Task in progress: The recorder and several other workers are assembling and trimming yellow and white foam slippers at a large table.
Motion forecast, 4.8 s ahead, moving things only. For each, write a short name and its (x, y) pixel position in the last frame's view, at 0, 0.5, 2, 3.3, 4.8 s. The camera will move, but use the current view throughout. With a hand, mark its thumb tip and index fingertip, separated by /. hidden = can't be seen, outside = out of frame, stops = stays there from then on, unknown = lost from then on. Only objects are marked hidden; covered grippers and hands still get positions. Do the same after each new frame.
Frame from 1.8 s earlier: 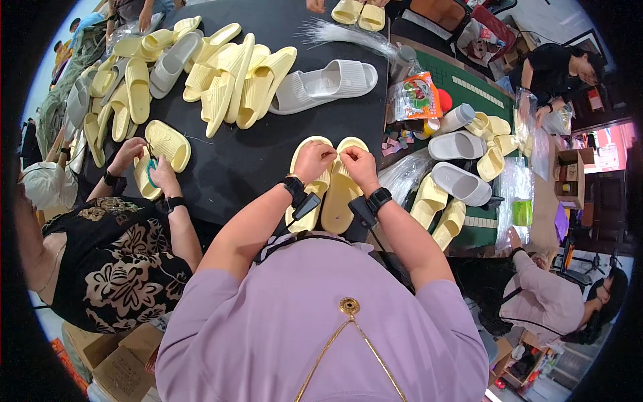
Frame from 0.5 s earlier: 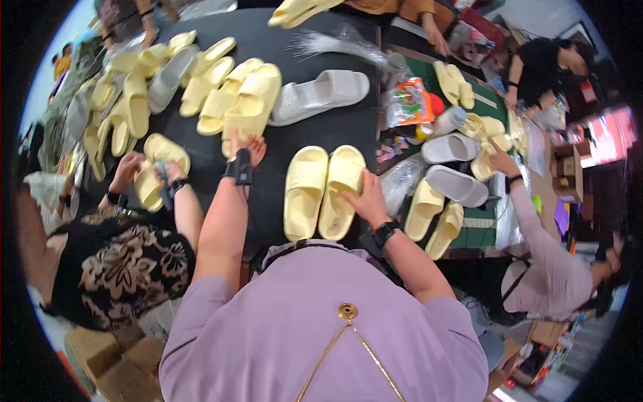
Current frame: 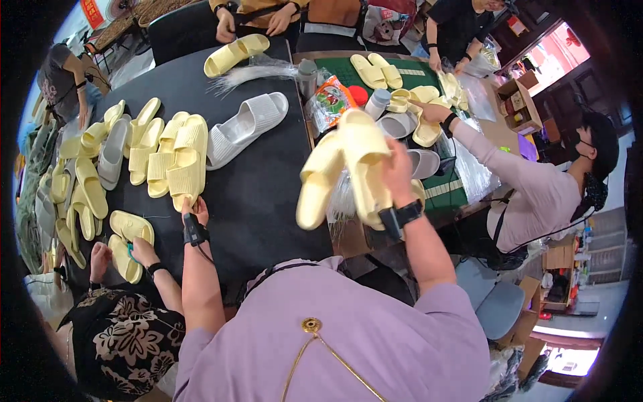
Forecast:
tied pair of yellow slippers: (347, 169) (429, 116) (396, 116) stops
yellow foam slipper: (188, 161) (198, 168) (262, 209) (261, 216) (259, 215)
yellow foam slipper: (196, 164) (207, 171) (292, 202) stops
left hand: (182, 196)/(189, 196) (195, 207)/(197, 204) (251, 213)/(246, 190) (250, 215)/(244, 201) (272, 213)/(277, 213)
right hand: (386, 155)/(388, 140) (444, 120)/(457, 110) (307, 206)/(311, 186) (351, 197)/(350, 194) (290, 206)/(286, 199)

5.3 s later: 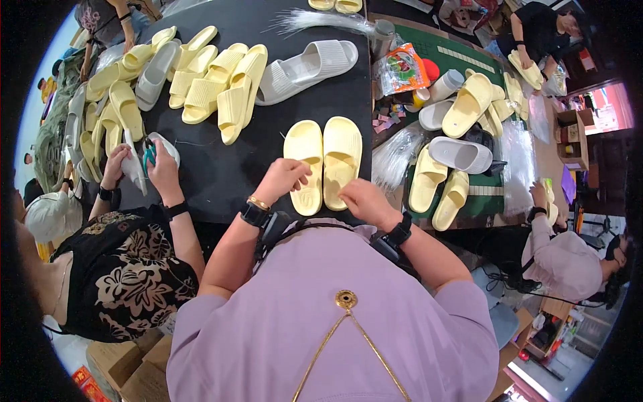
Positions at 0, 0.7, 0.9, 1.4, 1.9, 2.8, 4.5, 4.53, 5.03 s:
thin clear plastic tie: (323, 185) (314, 201) (311, 198) (321, 167) (314, 155) (330, 136) (329, 128) stops
left hand: (306, 168)/(307, 177) (302, 188)/(298, 197) (303, 184)/(299, 193) (308, 171)/(302, 179) (292, 137)/(286, 140) (291, 131)/(287, 131) (327, 134)/(325, 131) stops
right hand: (344, 197)/(346, 195) (333, 219)/(336, 216) (329, 216)/(330, 213) (339, 174)/(339, 172) (339, 171)/(338, 169) (368, 127)/(370, 131) (335, 130)/(335, 127) stops

